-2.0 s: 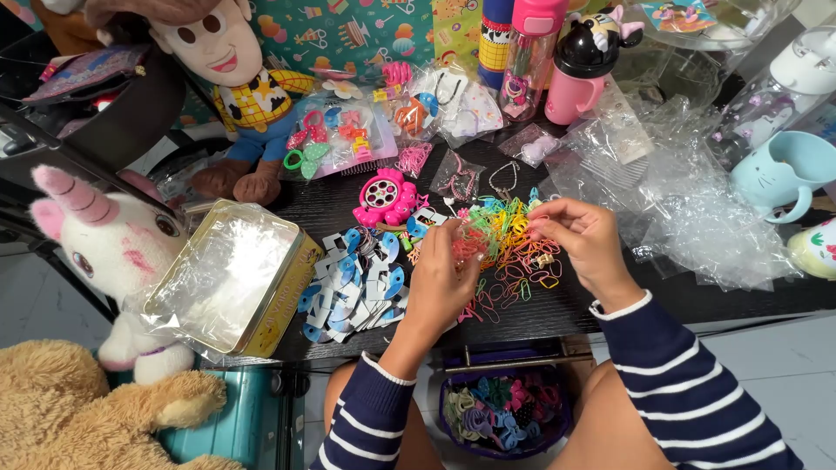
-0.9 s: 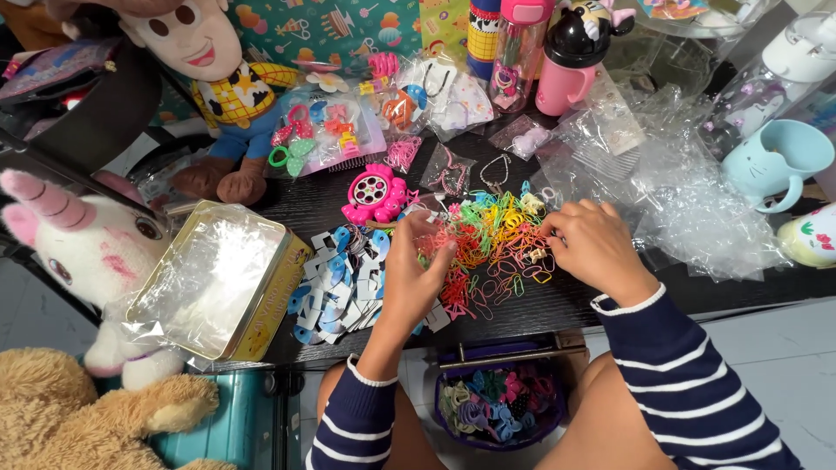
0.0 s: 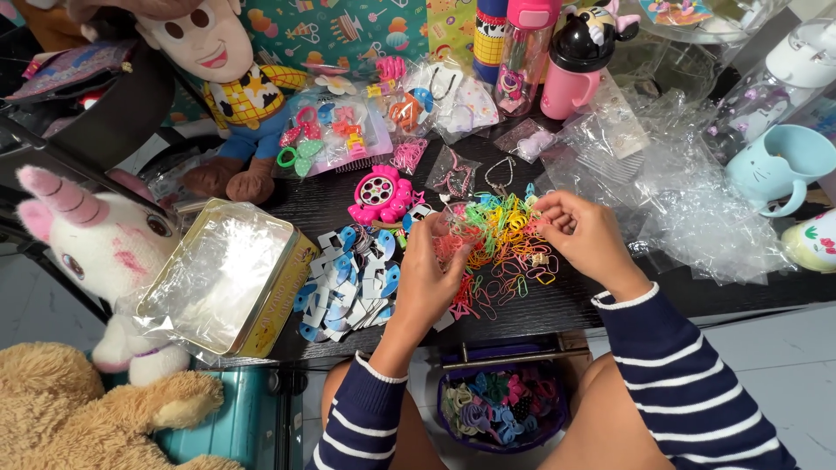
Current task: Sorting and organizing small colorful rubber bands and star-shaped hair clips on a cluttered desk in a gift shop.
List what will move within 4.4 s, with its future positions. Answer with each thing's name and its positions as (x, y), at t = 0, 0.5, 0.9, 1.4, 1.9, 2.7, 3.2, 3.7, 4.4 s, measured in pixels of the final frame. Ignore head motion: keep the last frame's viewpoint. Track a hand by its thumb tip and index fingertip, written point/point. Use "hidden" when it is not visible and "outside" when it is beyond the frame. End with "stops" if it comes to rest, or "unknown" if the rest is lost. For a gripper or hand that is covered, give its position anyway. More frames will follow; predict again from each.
right hand: (546, 231)/(540, 210) (505, 235)/(513, 224) (520, 219)/(507, 220) (545, 258)/(545, 247) (555, 252)/(551, 240) (556, 229)/(557, 231) (549, 251)/(553, 250) (542, 227)/(541, 224) (520, 217)/(496, 220)

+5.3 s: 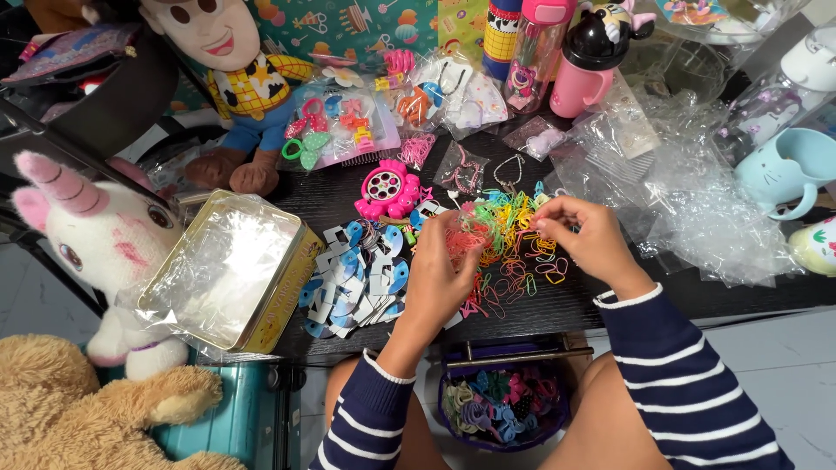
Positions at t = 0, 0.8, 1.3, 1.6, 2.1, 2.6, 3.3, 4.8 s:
small clear bag of coral rubber bands: (464, 238) (467, 241) (456, 239) (461, 241) (481, 248) (453, 236) (460, 240) (480, 243)
left hand: (477, 247)/(459, 218) (484, 249)/(467, 220) (475, 243)/(455, 223) (479, 246)/(459, 218) (490, 260)/(479, 225) (472, 240)/(453, 216) (478, 247)/(456, 217) (491, 252)/(478, 221)
right hand: (538, 225)/(534, 219) (531, 226)/(518, 225) (533, 251)/(534, 246) (529, 242)/(532, 241) (495, 241)/(487, 235) (532, 250)/(527, 241) (527, 215)/(534, 216) (499, 224)/(502, 229)

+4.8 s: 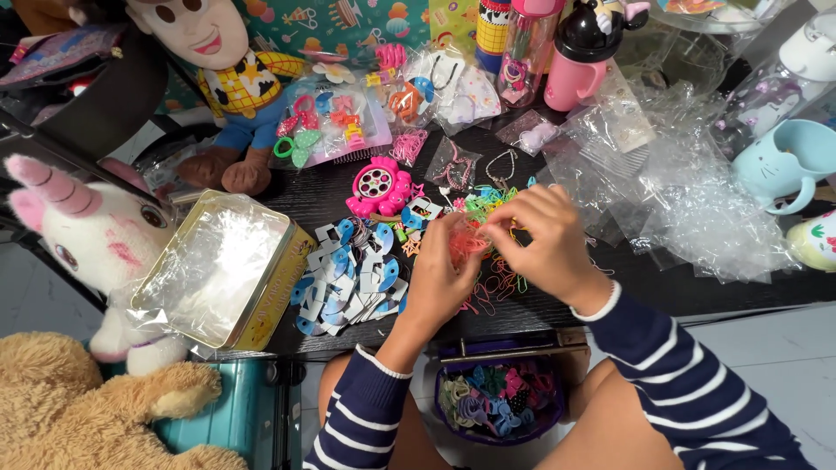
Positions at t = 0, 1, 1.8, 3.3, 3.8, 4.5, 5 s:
small clear bag of coral rubber bands: (466, 240) (444, 236) (440, 232) (442, 236) (447, 237) (462, 241) (430, 230)
left hand: (479, 249)/(465, 218) (465, 238)/(447, 224) (465, 238)/(446, 217) (465, 237)/(446, 217) (467, 239)/(449, 222) (480, 249)/(464, 222) (454, 235)/(434, 209)
right hand: (485, 222)/(487, 227) (535, 236)/(547, 233) (545, 242)/(549, 244) (527, 235)/(534, 241) (531, 225)/(532, 222) (491, 231)/(470, 225) (510, 268)/(514, 261)

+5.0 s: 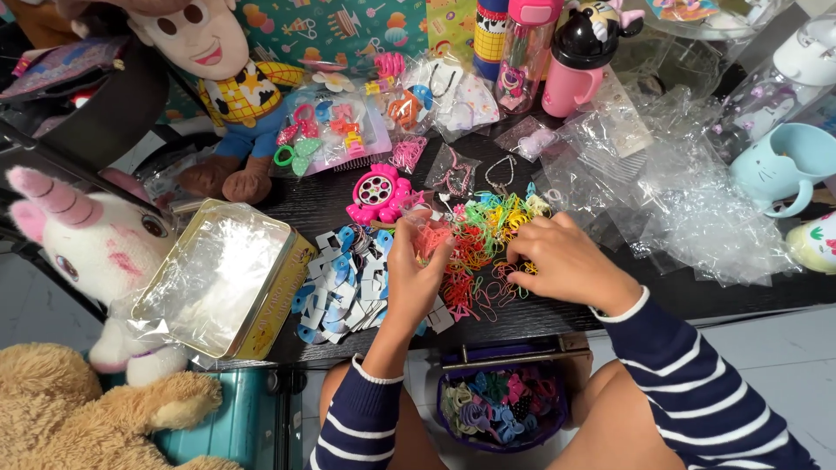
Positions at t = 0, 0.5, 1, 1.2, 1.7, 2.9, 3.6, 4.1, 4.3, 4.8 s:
small clear bag of coral rubber bands: (430, 236) (444, 244) (467, 248) (449, 241) (429, 234) (449, 239) (449, 241) (426, 235) stops
left hand: (453, 241)/(433, 216) (468, 247)/(449, 221) (486, 255)/(468, 227) (470, 248)/(450, 220) (452, 238)/(431, 218) (471, 247)/(449, 220) (465, 247)/(444, 220) (443, 236)/(419, 215) (446, 235)/(422, 213) (450, 241)/(426, 216)
right hand: (510, 273)/(513, 267) (502, 240)/(506, 248) (491, 230)/(474, 225) (514, 230)/(497, 231) (501, 276)/(504, 277) (505, 229)/(506, 229) (507, 223)/(492, 228) (492, 271)/(500, 272) (486, 260)/(483, 268) (460, 278)/(479, 274)

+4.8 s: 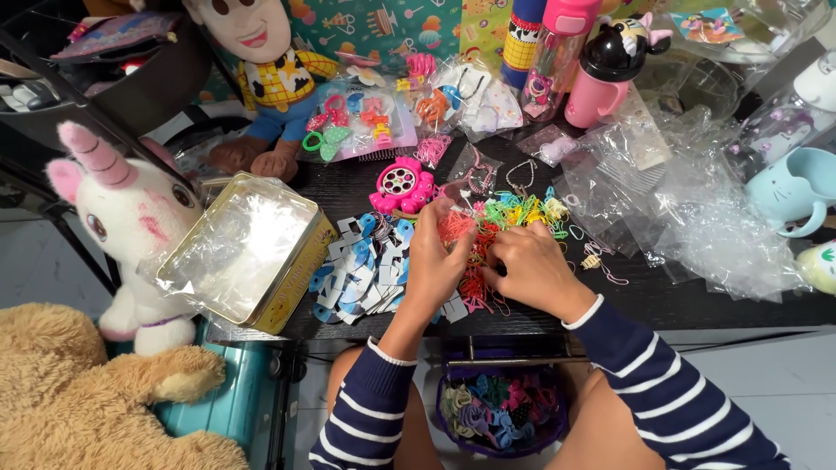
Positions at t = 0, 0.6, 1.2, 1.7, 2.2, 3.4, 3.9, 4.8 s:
small clear bag of coral rubber bands: (455, 223) (467, 230) (481, 236) (442, 222) (420, 237) (432, 229) (446, 229) (445, 228)
left hand: (475, 229)/(453, 204) (481, 234)/(464, 209) (496, 243)/(479, 214) (463, 224)/(442, 200) (442, 237)/(420, 213) (457, 233)/(437, 213) (464, 230)/(444, 207) (464, 231)/(444, 206)
right hand: (478, 269)/(496, 267) (509, 222)/(504, 223) (493, 219)/(488, 217) (496, 286)/(500, 279) (503, 292)/(511, 292) (494, 277)/(489, 272) (502, 271)/(496, 269) (489, 306)/(499, 310)

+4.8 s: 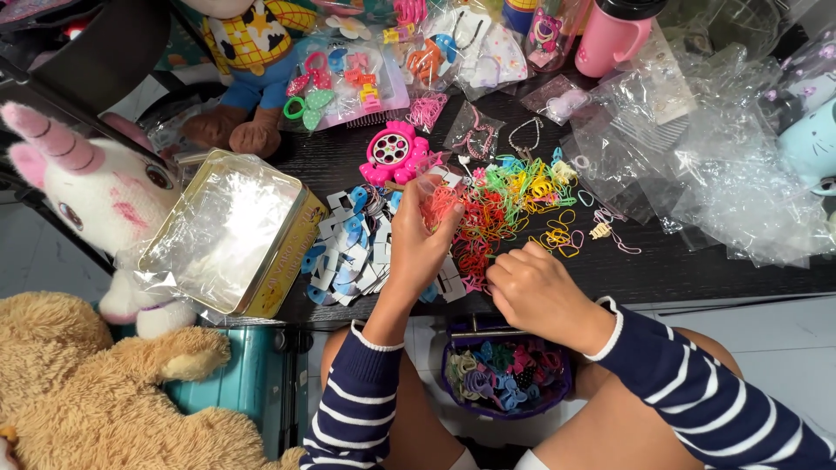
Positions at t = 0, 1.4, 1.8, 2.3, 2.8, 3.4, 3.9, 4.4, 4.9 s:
small clear bag of coral rubber bands: (440, 204) (428, 202) (435, 207) (441, 208) (446, 209) (451, 208) (420, 199) stops
left hand: (461, 207)/(438, 179) (454, 207)/(438, 178) (458, 211)/(439, 191) (462, 212)/(444, 185) (471, 215)/(451, 185) (470, 212)/(453, 186) (442, 198)/(419, 185) (440, 199)/(417, 175) (443, 200)/(419, 174)
right hand: (491, 284)/(501, 287) (497, 221)/(492, 187) (551, 209)/(551, 200) (543, 190)/(552, 195) (542, 186)/(543, 183) (518, 186)/(516, 182) (494, 215)/(490, 198) (548, 170)/(524, 157) (575, 175)/(564, 160)

